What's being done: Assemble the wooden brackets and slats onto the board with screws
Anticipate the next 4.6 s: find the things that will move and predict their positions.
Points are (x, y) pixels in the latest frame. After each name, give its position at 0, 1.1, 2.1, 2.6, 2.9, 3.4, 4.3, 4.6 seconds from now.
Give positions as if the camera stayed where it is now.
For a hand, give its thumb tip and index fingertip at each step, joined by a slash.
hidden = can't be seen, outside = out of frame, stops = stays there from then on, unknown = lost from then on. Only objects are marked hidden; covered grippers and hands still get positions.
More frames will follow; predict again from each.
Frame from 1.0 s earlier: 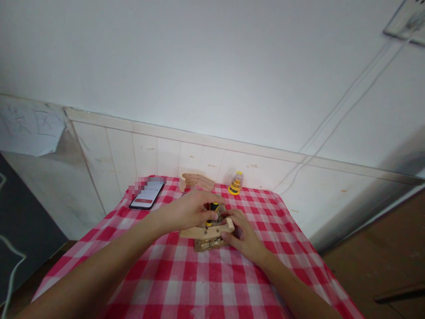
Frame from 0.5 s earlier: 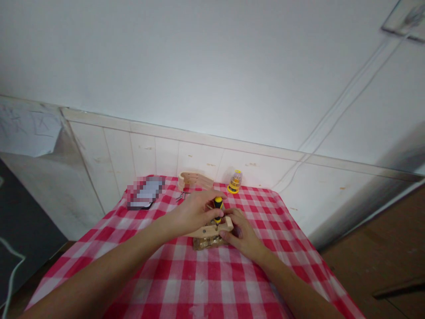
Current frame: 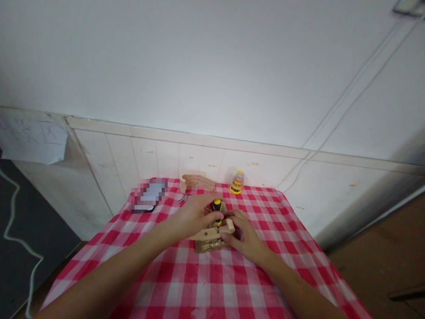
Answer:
yellow and black screwdriver: (218, 212) (221, 216) (217, 215) (220, 217) (205, 209) (203, 215) (198, 211) (203, 216)
left hand: (220, 213)/(226, 205) (223, 216)/(231, 209) (217, 218)/(223, 208) (218, 220)/(228, 213) (207, 211)/(212, 200) (202, 215)/(208, 202) (203, 212)/(196, 200) (205, 216)/(206, 203)

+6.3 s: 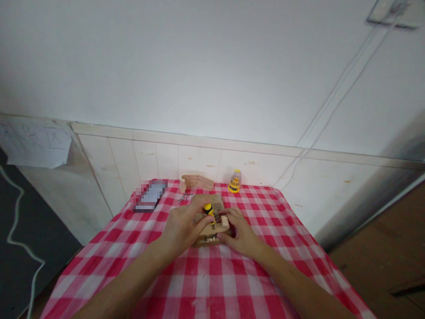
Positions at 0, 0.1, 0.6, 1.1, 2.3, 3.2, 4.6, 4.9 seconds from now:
yellow and black screwdriver: (210, 213) (210, 213) (210, 212) (211, 212) (210, 213) (198, 209) (199, 211) (201, 213)
left hand: (207, 214)/(210, 202) (207, 214)/(211, 201) (208, 213)/(211, 201) (208, 215)/(212, 202) (206, 210)/(213, 200) (198, 206)/(201, 196) (196, 213)/(207, 200) (203, 214)/(208, 202)

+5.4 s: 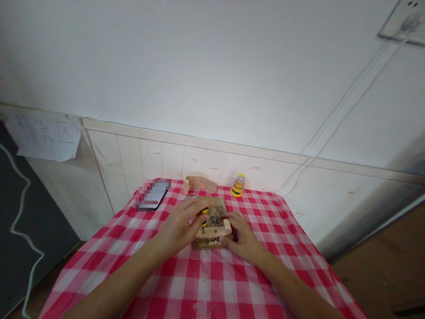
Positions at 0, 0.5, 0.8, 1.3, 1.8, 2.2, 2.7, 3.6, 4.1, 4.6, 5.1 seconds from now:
yellow and black screwdriver: (205, 215) (203, 232) (205, 232) (203, 221) (215, 205) (220, 209) (216, 211) (213, 208) (202, 208) stops
left hand: (203, 213)/(213, 204) (199, 224)/(211, 220) (196, 228)/(211, 224) (203, 227)/(207, 223) (217, 209)/(218, 210) (224, 214)/(223, 213) (220, 215)/(216, 212) (213, 211)/(220, 201) (204, 213)/(206, 203) (204, 215)/(204, 200) (203, 216)/(201, 201)
right hand: (218, 239)/(220, 226) (219, 238)/(221, 229) (219, 238)/(221, 228) (218, 238)/(220, 227) (219, 239)/(221, 229) (218, 238)/(222, 230) (218, 239)/(221, 231) (218, 238)/(221, 228) (218, 238)/(220, 226) (217, 238)/(219, 226) (251, 206)/(250, 201)

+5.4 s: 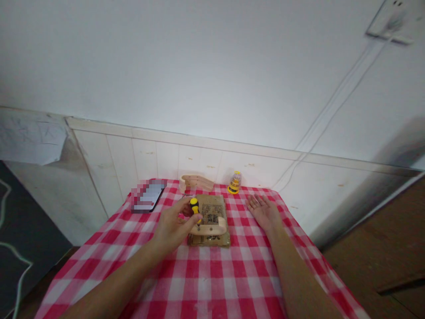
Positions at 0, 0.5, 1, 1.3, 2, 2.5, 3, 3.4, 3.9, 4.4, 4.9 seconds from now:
left hand: (199, 212)/(197, 200) (197, 212)/(196, 200) (198, 212)/(196, 200) (197, 212)/(196, 199) (199, 212)/(196, 208) (200, 214)/(201, 209) (197, 214)/(205, 198) (198, 211)/(200, 198) (199, 211)/(193, 202) stops
right hand: (258, 193)/(258, 195) (219, 205)/(221, 208) (214, 209)/(212, 204) stops

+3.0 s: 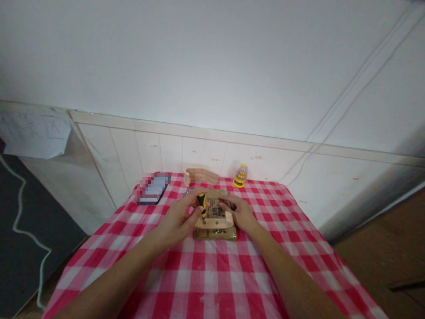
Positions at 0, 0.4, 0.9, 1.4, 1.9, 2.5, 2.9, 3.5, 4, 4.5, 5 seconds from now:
yellow and black screwdriver: (203, 206) (201, 205) (201, 203) (200, 203) (200, 205) (200, 203) (202, 205) (211, 202) (214, 206) stops
left hand: (202, 207)/(210, 191) (203, 205)/(204, 191) (203, 205)/(197, 195) (201, 203)/(201, 192) (202, 204)/(200, 195) (203, 206)/(202, 194) (202, 206)/(206, 195) (213, 202)/(212, 192) (217, 206)/(217, 196) (216, 208)/(219, 198) (217, 211)/(221, 198)

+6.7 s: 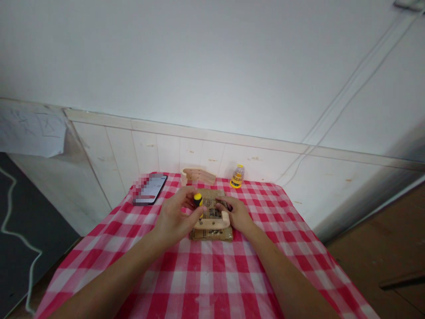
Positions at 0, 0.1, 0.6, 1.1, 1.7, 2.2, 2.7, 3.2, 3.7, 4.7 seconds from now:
yellow and black screwdriver: (199, 203) (198, 203) (199, 206) (197, 205) (199, 205) (201, 206) (201, 204) (200, 204) (203, 208) (211, 209)
left hand: (202, 205)/(198, 194) (203, 205)/(198, 196) (200, 207)/(202, 198) (201, 204)/(202, 195) (198, 202)/(205, 195) (205, 206)/(207, 195) (200, 204)/(206, 195) (203, 204)/(204, 193) (204, 208)/(210, 196) (211, 210)/(213, 197)

